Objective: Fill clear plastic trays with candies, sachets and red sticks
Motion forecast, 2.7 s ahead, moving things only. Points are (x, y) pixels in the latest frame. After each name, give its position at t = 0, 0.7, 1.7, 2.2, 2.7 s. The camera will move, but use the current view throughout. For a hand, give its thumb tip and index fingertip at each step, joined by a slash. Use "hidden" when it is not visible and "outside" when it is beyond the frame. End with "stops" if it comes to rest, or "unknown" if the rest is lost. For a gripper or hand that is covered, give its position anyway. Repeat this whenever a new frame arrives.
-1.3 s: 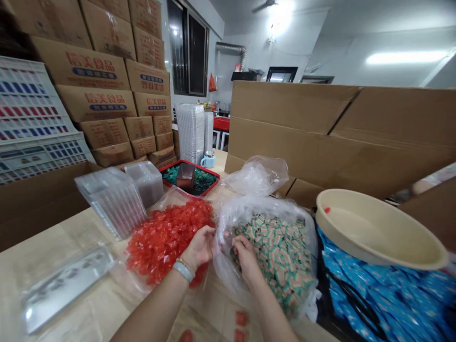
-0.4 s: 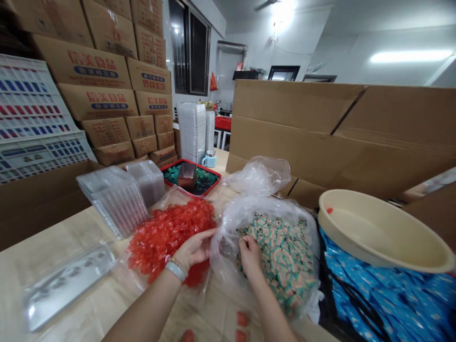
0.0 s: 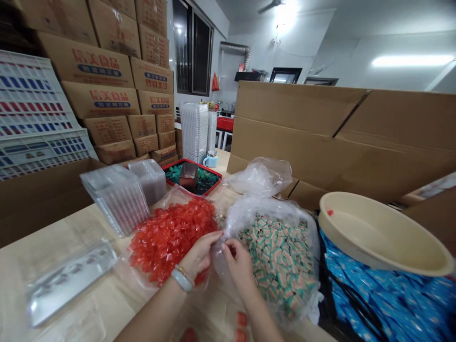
left hand: (223, 236)/(224, 235) (223, 249)/(222, 249) (218, 238)/(218, 241) (213, 237)/(214, 238) (217, 237)/(221, 244)
right hand: (224, 246)/(222, 248) (228, 247)/(227, 251) (230, 253)/(227, 247) (238, 255)/(233, 251) (242, 255)/(239, 253)

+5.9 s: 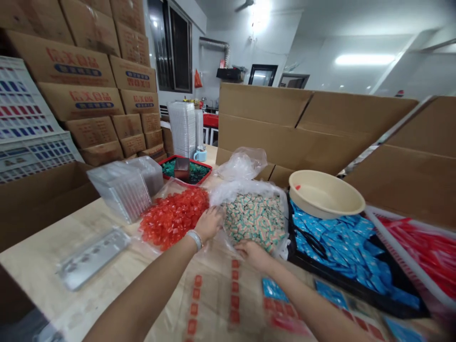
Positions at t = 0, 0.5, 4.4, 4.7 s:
clear bag of green striped candies: (252, 219) (257, 209) stops
stack of clear trays with red candies: (235, 290) (235, 290) hidden (375, 339)
left hand: (223, 226)/(226, 214) (232, 205)/(252, 215) unknown

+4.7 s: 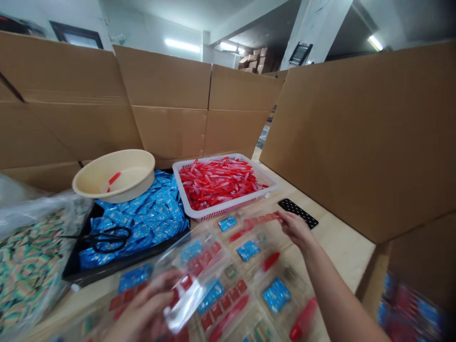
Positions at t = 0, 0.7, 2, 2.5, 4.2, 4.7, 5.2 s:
stack of clear trays with red candies: (191, 274) (218, 249) (253, 252) (247, 256) hidden hidden hidden
clear tray with a row of red candies: (256, 223) (273, 249) (307, 300) (299, 300) stops
left hand: (164, 291)/(178, 276) (217, 260)/(215, 245) (233, 254)/(237, 249) (231, 259)/(232, 253) outside unknown
right hand: (277, 211)/(278, 216) (290, 231)/(291, 238) (315, 303)/(350, 309) (314, 304)/(333, 292) unknown

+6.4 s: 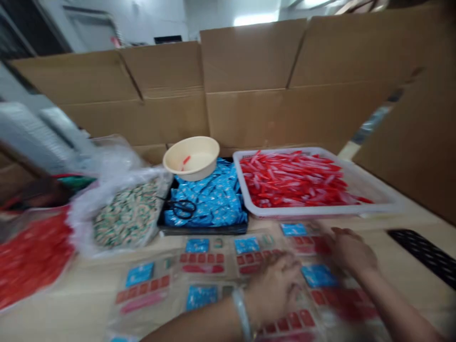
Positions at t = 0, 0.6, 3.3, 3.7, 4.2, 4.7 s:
filled clear candy tray: (142, 285) (143, 286) (193, 255) (189, 252) (189, 256) (189, 256)
left hand: (296, 289)/(303, 268) (113, 290)/(116, 289) (179, 249)/(187, 239) (177, 248)/(183, 241) (156, 305)/(160, 295) outside
right hand: (329, 234)/(327, 235) (157, 292)/(154, 288) (209, 248)/(218, 236) (214, 252)/(221, 241) outside outside

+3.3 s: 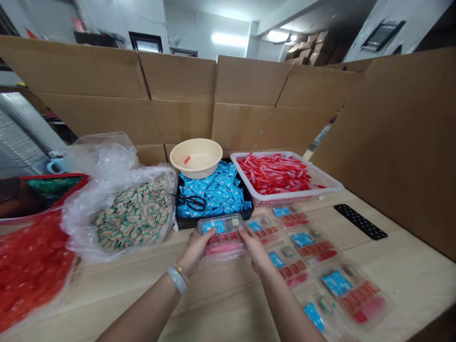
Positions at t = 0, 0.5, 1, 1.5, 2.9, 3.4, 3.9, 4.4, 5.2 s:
clear tray with blue sachet and red stick: (321, 318) (321, 318) (335, 340) outside (274, 291) (270, 298) (259, 293) stops
empty clear compartment tray: hidden hidden hidden hidden hidden hidden hidden outside (128, 326)
left hand: (219, 227)/(216, 222) (213, 229)/(212, 225) (209, 273)/(204, 269) (298, 328)/(283, 324) (257, 280)/(239, 267) (255, 293)/(242, 273) outside outside (40, 256)/(53, 253)
right hand: (241, 225)/(239, 219) (244, 227)/(241, 223) (333, 310)/(326, 298) outside (299, 277)/(291, 273) (297, 286)/(291, 280) unknown

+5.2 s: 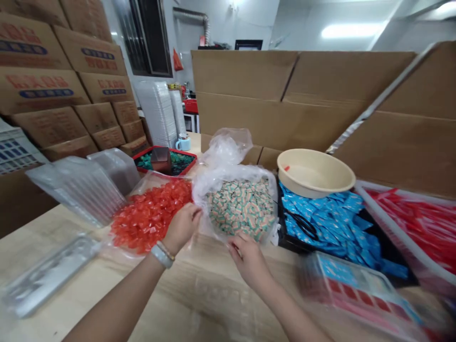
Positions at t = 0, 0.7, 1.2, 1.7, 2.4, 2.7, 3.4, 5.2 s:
handful of red candies: hidden (189, 226) (196, 235) (198, 267) (232, 309) (251, 321) (225, 303) outside
left hand: (197, 212)/(199, 213) (185, 234)/(189, 234) (185, 228)/(191, 224) (206, 257)/(206, 268) (231, 286)/(234, 278) (243, 301)/(247, 315) (233, 310)/(234, 294) outside
right hand: (232, 249)/(227, 251) (194, 225)/(189, 224) (201, 232)/(203, 230) (205, 259)/(202, 254) (241, 307)/(244, 315) (269, 320)/(270, 331) (248, 298)/(240, 302) unknown

